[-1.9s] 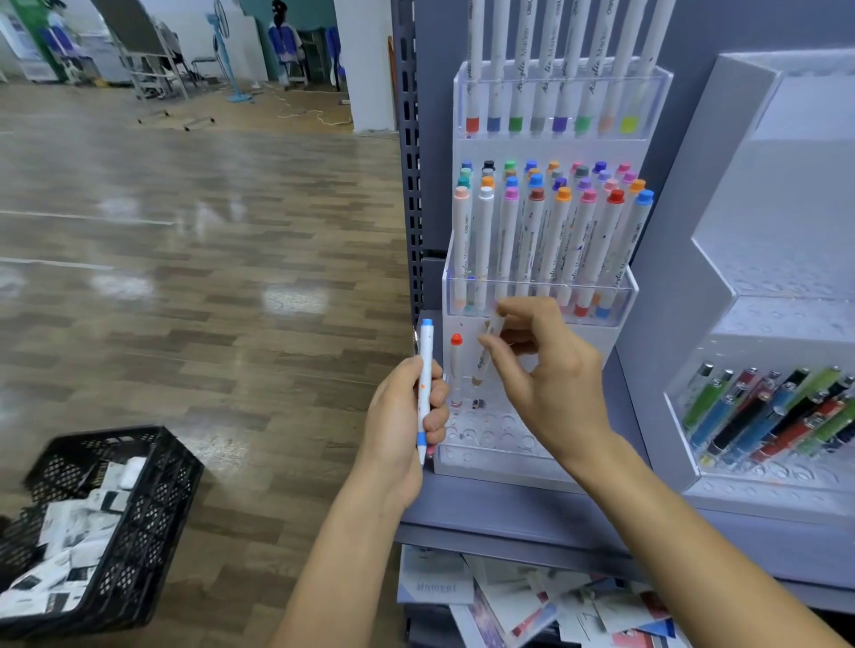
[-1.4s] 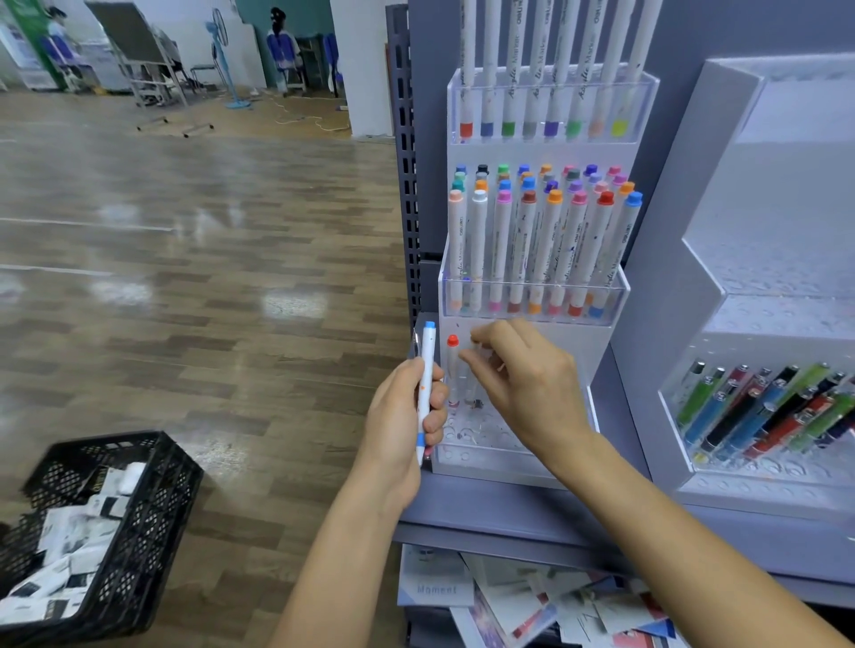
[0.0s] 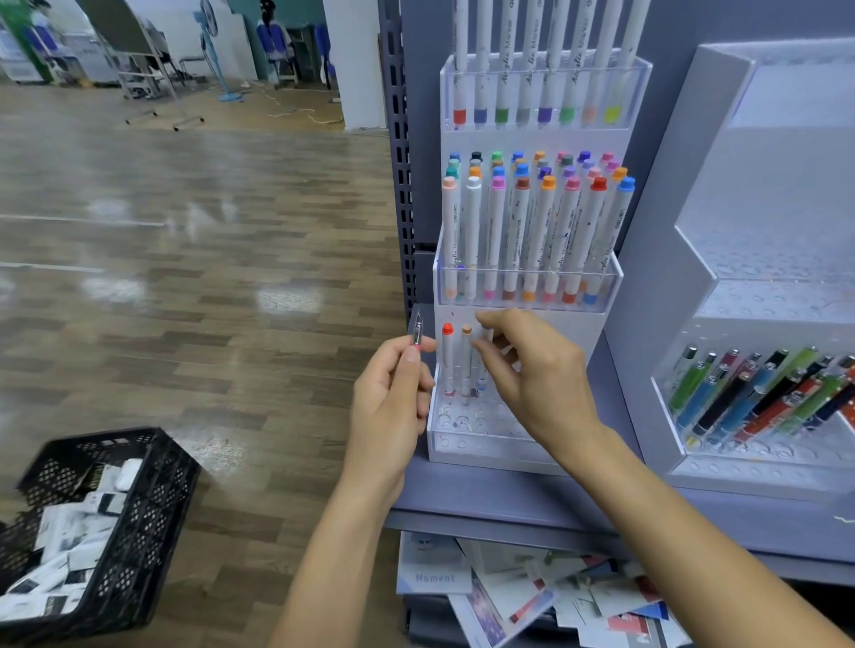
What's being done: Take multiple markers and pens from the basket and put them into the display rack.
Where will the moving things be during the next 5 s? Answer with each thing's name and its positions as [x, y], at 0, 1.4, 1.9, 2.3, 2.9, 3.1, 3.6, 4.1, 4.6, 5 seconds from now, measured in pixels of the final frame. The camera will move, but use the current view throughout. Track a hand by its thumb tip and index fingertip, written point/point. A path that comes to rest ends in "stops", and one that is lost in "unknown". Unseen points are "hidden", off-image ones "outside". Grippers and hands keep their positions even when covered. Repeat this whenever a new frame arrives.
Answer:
pink pen: [417, 350] [734, 369] outside [782, 414] [793, 402] stops
left hand: [413, 344]/[439, 344] [739, 374]/[731, 356] [712, 429]/[698, 429] [722, 449]/[687, 433] [737, 470]/[721, 429] [792, 501]/[779, 468] outside outside outside outside
right hand: [480, 333]/[481, 320] [765, 385]/[779, 364] outside [812, 407]/[797, 370] outside outside outside outside outside outside

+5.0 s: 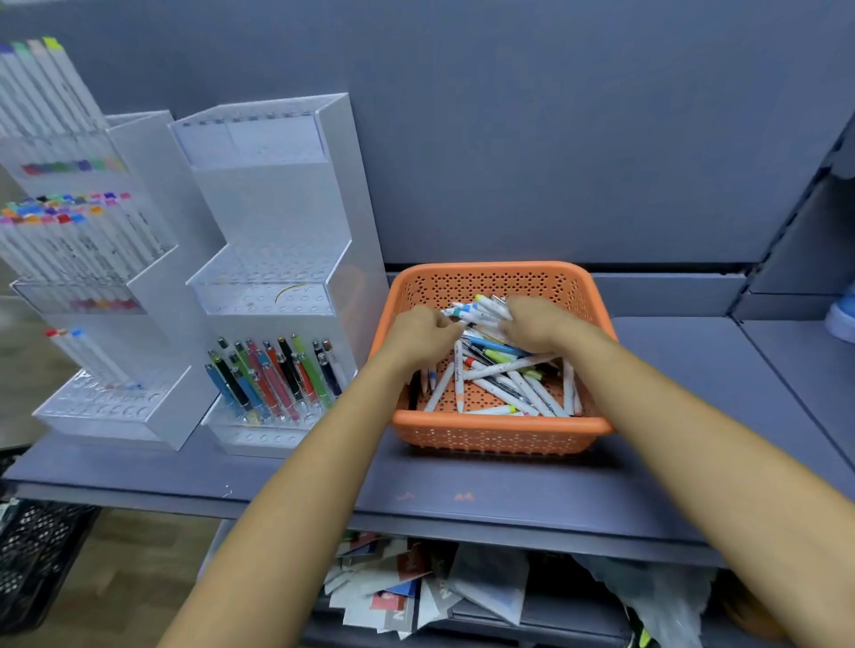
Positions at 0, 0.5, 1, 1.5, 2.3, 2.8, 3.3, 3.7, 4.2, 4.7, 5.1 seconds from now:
blue pen: [492, 345] [492, 345] [492, 345] [493, 314] [502, 232] [470, 287] [306, 392] [274, 369] [277, 360] [287, 386] [291, 391]
lime green pen: hidden hidden hidden hidden [493, 295] [383, 362] [228, 381] [182, 379] [198, 371] [222, 354] [232, 375]
black pen: hidden hidden hidden hidden [494, 232] [371, 362] [239, 501] [173, 495] [167, 485] [195, 464] [198, 481]
white marker with orange cap: hidden hidden hidden hidden [482, 310] [374, 378] [216, 419] [165, 418] [176, 406] [201, 390] [211, 400]
white marker with yellow cap: hidden [476, 313] [435, 320] [424, 287] [468, 276] [351, 359] [194, 417] [146, 410] [160, 393] [184, 376] [194, 385]
white marker with blue cap: hidden [463, 317] [427, 320] [423, 333] [457, 325] [367, 414] [208, 457] [153, 451] [160, 440] [188, 419] [192, 428]
white marker with teal cap: hidden [437, 294] [406, 273] [415, 276] [435, 270] [313, 364] [161, 416] [116, 406] [136, 389] [159, 374] [168, 383]
left hand: [459, 322]/[448, 347] [473, 292]/[485, 289] [422, 272]/[430, 285] [447, 279]/[435, 293] [491, 265]/[493, 295] [377, 346]/[398, 355] [231, 396]/[246, 389] [180, 395]/[193, 393] [188, 388]/[205, 386] [211, 370]/[232, 370] [221, 378]/[243, 385]
right hand: [503, 321]/[511, 324] [455, 317]/[454, 341] [494, 359]/[507, 340] [496, 328]/[511, 342] [477, 235]/[457, 282] [439, 293]/[409, 322] [315, 388]/[294, 380] [286, 355]/[294, 322] [292, 350]/[296, 319] [295, 392]/[288, 359] [283, 372]/[282, 339]

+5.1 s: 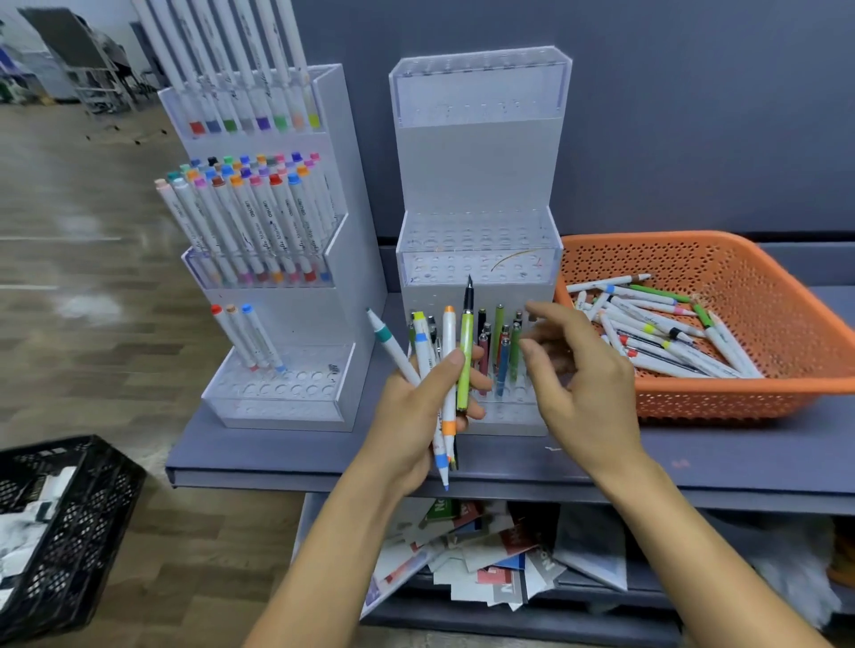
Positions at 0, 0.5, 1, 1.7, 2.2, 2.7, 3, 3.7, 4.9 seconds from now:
lime green pen: [465, 347] [513, 345] [552, 329] [519, 364] stops
black pen: [454, 457] [504, 459] [487, 441] [493, 406] [492, 385] [547, 311] [598, 307] [541, 367] [518, 365]
white marker with orange cap: [449, 374] [499, 373] [458, 368] [436, 349] [430, 340] [473, 361] [467, 353] [471, 354] [252, 301]
white marker with yellow cap: [427, 358] [472, 358] [441, 371] [429, 365] [427, 360] [460, 373] [455, 353] [452, 353] [209, 378]
white marker with blue cap: [433, 404] [479, 407] [444, 402] [437, 388] [438, 381] [460, 401] [454, 405] [456, 414] [201, 390]
white marker with teal cap: [399, 357] [440, 353] [398, 349] [376, 359] [369, 364] [416, 350] [420, 353] [410, 358] [169, 354]
left hand: [460, 350]/[482, 358] [510, 346]/[521, 356] [470, 339]/[466, 339] [436, 321]/[447, 316] [429, 315]/[452, 322] [489, 345]/[500, 322] [486, 341]/[501, 342] [478, 348]/[501, 341] [220, 346]/[230, 340]
right hand: [529, 342]/[526, 307] [527, 358]/[514, 349] [568, 311]/[574, 281] [525, 353]/[524, 339] [494, 386]/[494, 369] [582, 297]/[583, 287] [630, 269]/[651, 257] [537, 348]/[540, 338] [271, 278]/[266, 256]

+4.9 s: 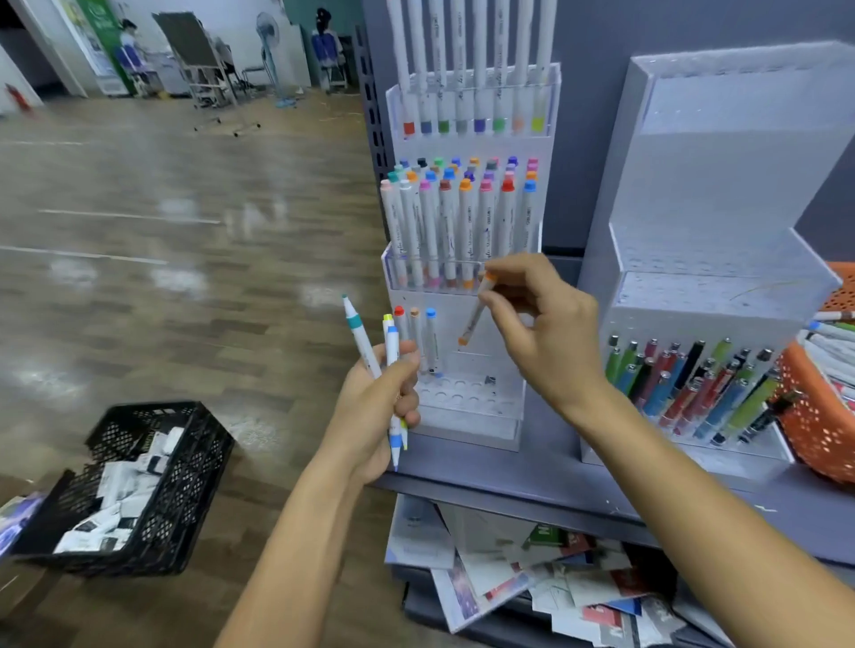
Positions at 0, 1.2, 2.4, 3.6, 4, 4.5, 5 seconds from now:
white marker with orange cap: [476, 313] hidden [449, 346] stops
white marker with yellow cap: [395, 381] [430, 349] [467, 346] stops
white marker with blue cap: [394, 394] [416, 338] [413, 352] [481, 347] stops
white marker with teal cap: [367, 354] [375, 349] [385, 348] [413, 335] [404, 337] [531, 289] [503, 333]
left hand: [415, 351]/[422, 345] [418, 339]/[437, 353] [410, 346]/[424, 351] [412, 344]/[435, 345] [416, 341]/[412, 330] [435, 372]/[437, 365] [446, 389]/[442, 374]
right hand: [487, 289]/[487, 266] [433, 328]/[430, 290] [466, 323]/[468, 312] [483, 331]/[480, 307] [484, 338]/[472, 303] [558, 264]/[559, 236] [513, 310]/[512, 297]

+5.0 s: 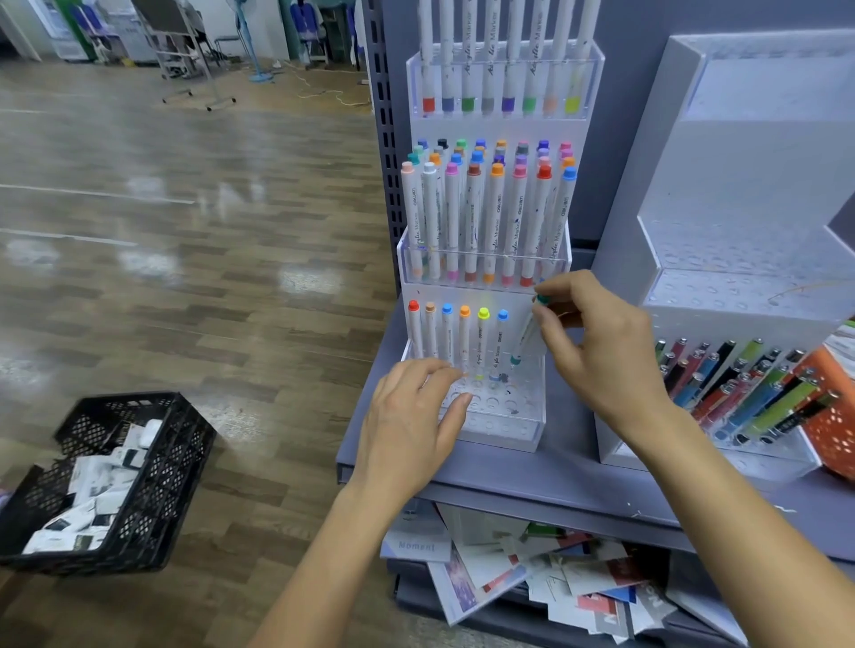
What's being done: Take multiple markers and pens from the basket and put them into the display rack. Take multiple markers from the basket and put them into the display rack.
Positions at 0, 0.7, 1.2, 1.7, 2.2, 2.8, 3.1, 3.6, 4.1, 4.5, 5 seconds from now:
white marker with teal cap: [528, 331] [517, 345] stops
left hand: [464, 389]/[456, 372] [462, 392]/[456, 374] [461, 389]/[458, 372] [532, 385]/[554, 374] outside outside outside outside outside outside outside
right hand: [541, 307]/[539, 293] [518, 324]/[521, 315] [538, 334]/[544, 300] [798, 458]/[758, 409] outside outside outside outside outside outside outside

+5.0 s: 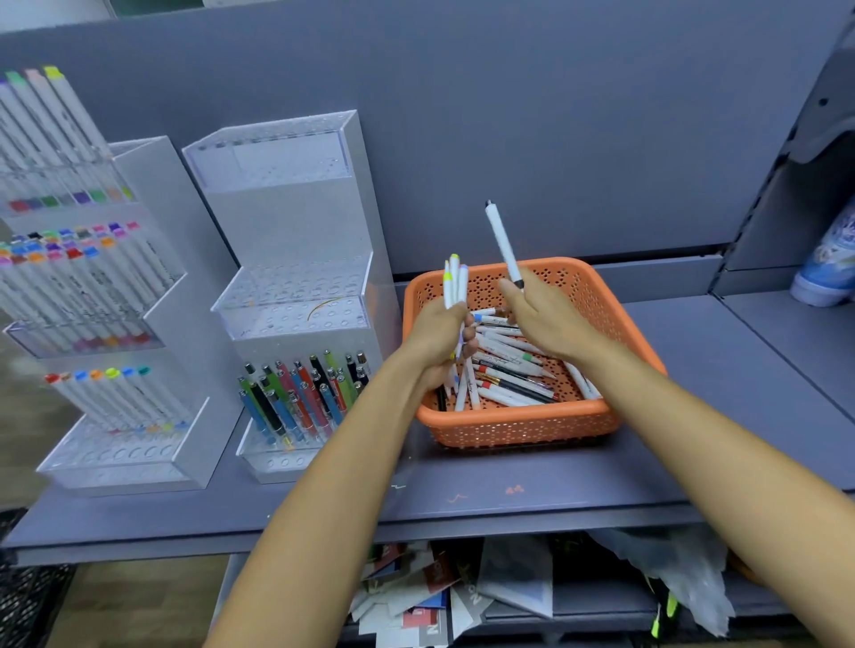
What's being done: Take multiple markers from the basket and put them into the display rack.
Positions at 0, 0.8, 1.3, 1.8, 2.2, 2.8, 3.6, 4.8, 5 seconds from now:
white marker with red cap: [508, 363] [508, 363] [512, 368] [521, 288] [437, 292] [155, 334] [161, 395] [115, 391] [106, 390]
white marker with black cap: [504, 244] [458, 296] [470, 285] [463, 272] [360, 294] [126, 366] [81, 388] [23, 378] [22, 398]
bunch of yellow and lavender markers: [454, 305] [442, 288] [459, 285] [450, 269] [334, 298] [92, 361] [52, 382] outside outside
left hand: [463, 304]/[471, 308] [466, 280]/[470, 293] [478, 293]/[480, 310] [476, 276]/[472, 290] [362, 301]/[370, 314] [109, 362]/[138, 364] [75, 391]/[88, 394] outside/[15, 422] outside
right hand: [499, 279]/[503, 299] [513, 390]/[537, 381] [538, 372]/[543, 375] [541, 284]/[531, 281] [441, 256]/[437, 259] [184, 302]/[172, 275] [164, 379]/[162, 365] [38, 367]/[24, 339] [39, 384]/[12, 360]

